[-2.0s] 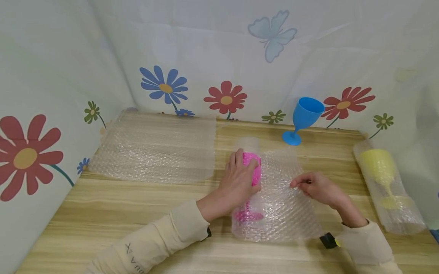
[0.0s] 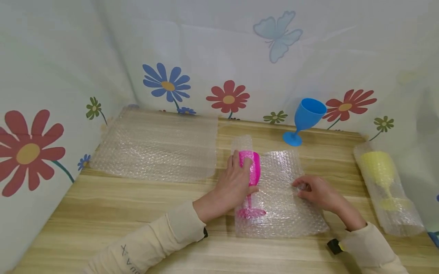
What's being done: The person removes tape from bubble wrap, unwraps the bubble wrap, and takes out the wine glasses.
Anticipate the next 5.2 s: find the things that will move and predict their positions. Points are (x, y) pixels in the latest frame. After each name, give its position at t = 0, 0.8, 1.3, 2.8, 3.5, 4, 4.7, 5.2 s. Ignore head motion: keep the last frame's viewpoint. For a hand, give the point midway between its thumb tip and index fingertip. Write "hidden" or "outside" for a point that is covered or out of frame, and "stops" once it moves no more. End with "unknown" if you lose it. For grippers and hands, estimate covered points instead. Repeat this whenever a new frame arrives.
pink plastic wine glass: (250, 178) (263, 177) (262, 176) (261, 177) (257, 176) (254, 177) (249, 178) (250, 177)
clear bubble wrap sheet: (278, 195) (292, 192) (290, 192) (289, 196) (285, 196) (283, 196) stops
left hand: (249, 176) (261, 173) (260, 173) (257, 173) (251, 172) (240, 171) (227, 177) (229, 189)
right hand: (289, 189) (305, 186) (305, 184) (269, 182) (265, 176) (252, 173) (246, 171) (246, 171)

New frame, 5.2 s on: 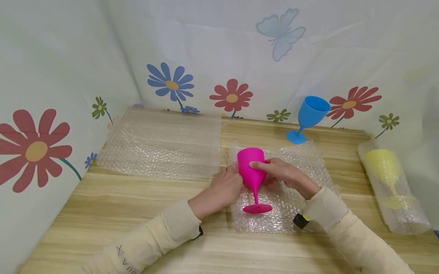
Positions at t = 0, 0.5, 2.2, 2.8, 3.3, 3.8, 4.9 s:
pink plastic wine glass: (253, 175) (261, 175) (332, 127) (352, 117) (367, 108) (359, 115) (341, 126)
right hand: (250, 169) (256, 165) (326, 118) unknown

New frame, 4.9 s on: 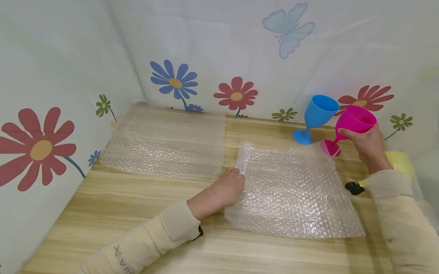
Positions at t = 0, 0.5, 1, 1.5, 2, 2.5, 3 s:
clear bubble wrap sheet: (291, 192) (293, 199) (293, 205) (287, 209) (281, 213) (265, 177) (221, 154)
left hand: (233, 186) (235, 177) (239, 170) (240, 170) (235, 170) (207, 145) (161, 118)

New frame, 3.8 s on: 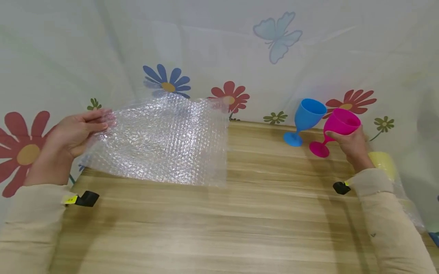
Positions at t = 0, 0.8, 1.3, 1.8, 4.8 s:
left hand: (109, 116) (113, 125) (114, 129) (118, 134) unknown

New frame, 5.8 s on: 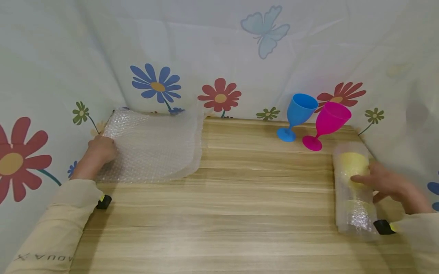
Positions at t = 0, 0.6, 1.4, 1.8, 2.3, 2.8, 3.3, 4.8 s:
bubble-wrapped yellow wine glass: (356, 185) (317, 185) (284, 185) (278, 184) (273, 184) (270, 183) (267, 181) (259, 179)
left hand: (110, 147) (110, 147) (110, 147) (110, 147) (107, 142) (114, 124) (170, 130) (249, 190)
right hand: (352, 172) (313, 177) (281, 174) (275, 171) (270, 166) (265, 167) (263, 166) (255, 161)

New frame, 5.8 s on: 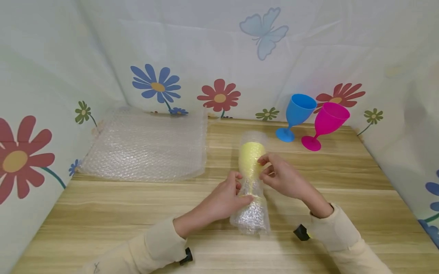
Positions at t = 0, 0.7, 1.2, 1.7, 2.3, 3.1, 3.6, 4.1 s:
bubble-wrapped yellow wine glass: (252, 178) (244, 177) (241, 176) stops
left hand: (243, 186) (237, 183) (234, 188) (230, 189) (230, 190) (232, 191) (232, 191) (229, 184)
right hand: (255, 170) (243, 179) (235, 180) (231, 182) (233, 181) (230, 181) (230, 178) (238, 170)

